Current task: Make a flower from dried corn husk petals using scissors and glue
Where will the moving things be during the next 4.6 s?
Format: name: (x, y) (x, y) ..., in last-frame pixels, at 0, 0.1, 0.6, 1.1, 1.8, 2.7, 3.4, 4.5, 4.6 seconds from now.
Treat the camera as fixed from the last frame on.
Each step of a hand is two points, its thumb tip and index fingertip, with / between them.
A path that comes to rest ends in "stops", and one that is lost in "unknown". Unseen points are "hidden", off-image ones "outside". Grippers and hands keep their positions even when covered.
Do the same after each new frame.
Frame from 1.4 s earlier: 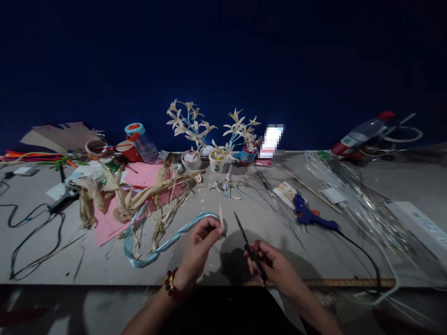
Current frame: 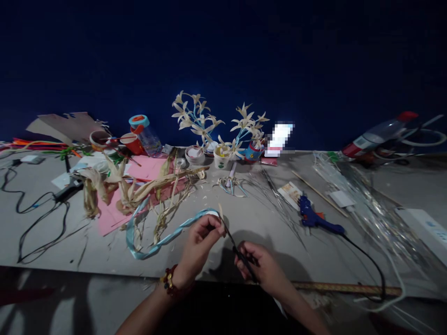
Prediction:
black-handled scissors: (237, 251) (237, 251) (233, 242) (234, 250) (237, 249) (249, 222) (241, 244) (237, 249) (237, 249)
small corn husk petal: (221, 215) (221, 215) (214, 228) (220, 225) (223, 225) (226, 231) (224, 225) stops
left hand: (223, 227)/(220, 232) (221, 227)/(219, 232) (213, 223)/(210, 228) (220, 221)/(215, 225) (221, 220)/(217, 225) (224, 228)/(224, 223) (223, 229)/(221, 235) (226, 232)/(225, 236) (226, 232)/(224, 237)
right hand: (233, 257)/(241, 264) (233, 257)/(241, 265) (227, 254)/(235, 255) (230, 260)/(233, 262) (232, 257)/(238, 264) (229, 241)/(236, 230) (236, 259)/(238, 256) (228, 266)/(239, 265) (228, 266)/(240, 265)

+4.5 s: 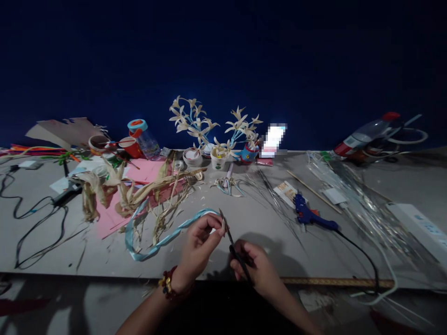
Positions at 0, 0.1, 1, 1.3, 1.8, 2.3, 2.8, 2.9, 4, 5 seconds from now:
black-handled scissors: (234, 246) (234, 245) (239, 236) (233, 239) (232, 245) (232, 245) (232, 245) (233, 245) (257, 233) (262, 236)
small corn husk petal: (223, 224) (223, 224) (221, 224) (219, 220) (217, 219) (218, 218) (218, 217) (218, 217) (225, 222) (236, 236)
left hand: (223, 229)/(221, 233) (223, 228)/(220, 233) (221, 229)/(217, 231) (220, 224)/(215, 226) (220, 220)/(214, 224) (222, 220)/(218, 225) (220, 219)/(216, 223) (220, 218)/(216, 223) (224, 225)/(222, 222) (234, 231)/(234, 232)
right hand: (225, 262)/(237, 261) (225, 262)/(238, 262) (227, 252)/(236, 246) (227, 255)/(230, 253) (231, 262)/(230, 260) (226, 261)/(233, 262) (225, 261)/(234, 263) (224, 260)/(235, 263) (271, 245)/(272, 246) (241, 232)/(240, 237)

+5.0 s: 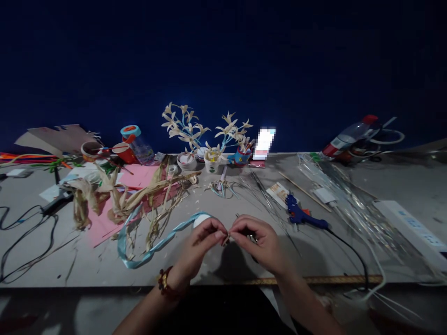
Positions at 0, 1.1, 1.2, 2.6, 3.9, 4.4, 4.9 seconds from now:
small corn husk petal: (227, 237) (229, 228) (230, 230) (240, 227) (237, 223) (237, 220) (240, 224)
left hand: (225, 233)/(226, 234) (228, 231)/(229, 237) (222, 228)/(225, 235) (233, 230)/(237, 234) (223, 228)/(225, 236) (221, 226)/(223, 233) (218, 224)/(224, 228)
right hand: (232, 233)/(231, 239) (234, 230)/(233, 237) (237, 230)/(235, 236) (246, 227)/(245, 233) (246, 226)/(243, 225) (246, 220)/(243, 222) (247, 219)/(245, 226)

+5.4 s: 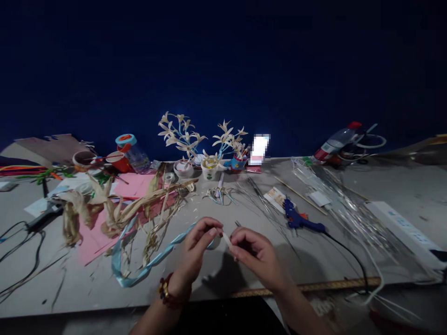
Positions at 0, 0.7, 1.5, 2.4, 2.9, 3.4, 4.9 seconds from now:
small corn husk petal: (227, 239) (237, 212) (226, 199) hidden hidden hidden hidden
long corn husk strip: hidden hidden hidden hidden hidden (161, 204) (228, 258)
left hand: (215, 230)/(219, 226) (212, 230)/(210, 237) (202, 235)/(200, 242) (235, 300)/(242, 294) (223, 283)/(239, 277) (163, 204)/(163, 206) (224, 244)/(221, 248)
right hand: (231, 247)/(234, 250) (240, 214)/(239, 217) (232, 203)/(229, 203) (212, 307)/(203, 259) (220, 274)/(212, 252) (229, 262)/(224, 256) (226, 247)/(231, 253)

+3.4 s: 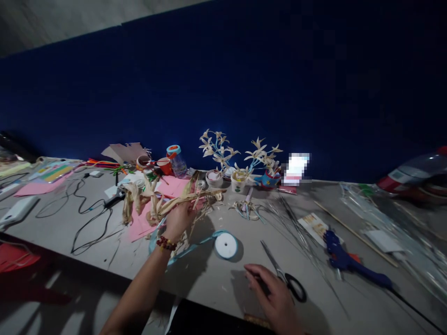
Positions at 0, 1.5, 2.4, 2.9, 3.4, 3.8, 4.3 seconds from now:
long corn husk strip: (192, 205) (249, 269) (252, 265) (249, 267) (248, 265) stops
left hand: (194, 205)/(193, 207) (246, 254)/(243, 257) (248, 263)/(245, 268) (248, 262)/(243, 270) (247, 264)/(243, 270) (245, 263)/(241, 271) (244, 265)/(242, 274)
right hand: (250, 276)/(245, 270) (248, 257)/(252, 266) (256, 266)/(257, 268) (250, 264)/(255, 269) stops

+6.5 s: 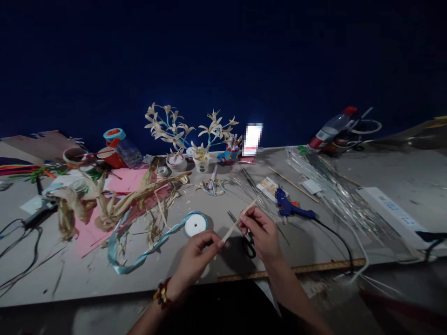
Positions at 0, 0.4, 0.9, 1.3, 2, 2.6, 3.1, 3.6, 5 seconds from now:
long corn husk strip: (226, 238) (212, 238) (208, 232) (200, 226) (209, 227) (231, 240) (236, 233) (232, 237) (251, 234)
thin wooden stick: (293, 184) (293, 184) (293, 184) (293, 182) (308, 176) (215, 235) (214, 237) (213, 238) (212, 242)
left hand: (224, 240)/(222, 251) (212, 234)/(213, 241) (210, 235)/(212, 241) (198, 233)/(195, 242) (206, 229)/(204, 240) (214, 240)/(217, 244) (213, 240)/(214, 248) (212, 241)/(214, 248) (214, 250)/(216, 258)
right hand: (241, 215)/(245, 220) (263, 211)/(259, 216) (267, 218)/(264, 220) (296, 184)/(298, 182) (302, 199)/(301, 202) (220, 240)/(219, 249) (221, 238)/(220, 249) (216, 240)/(215, 252) (219, 249)/(218, 263)

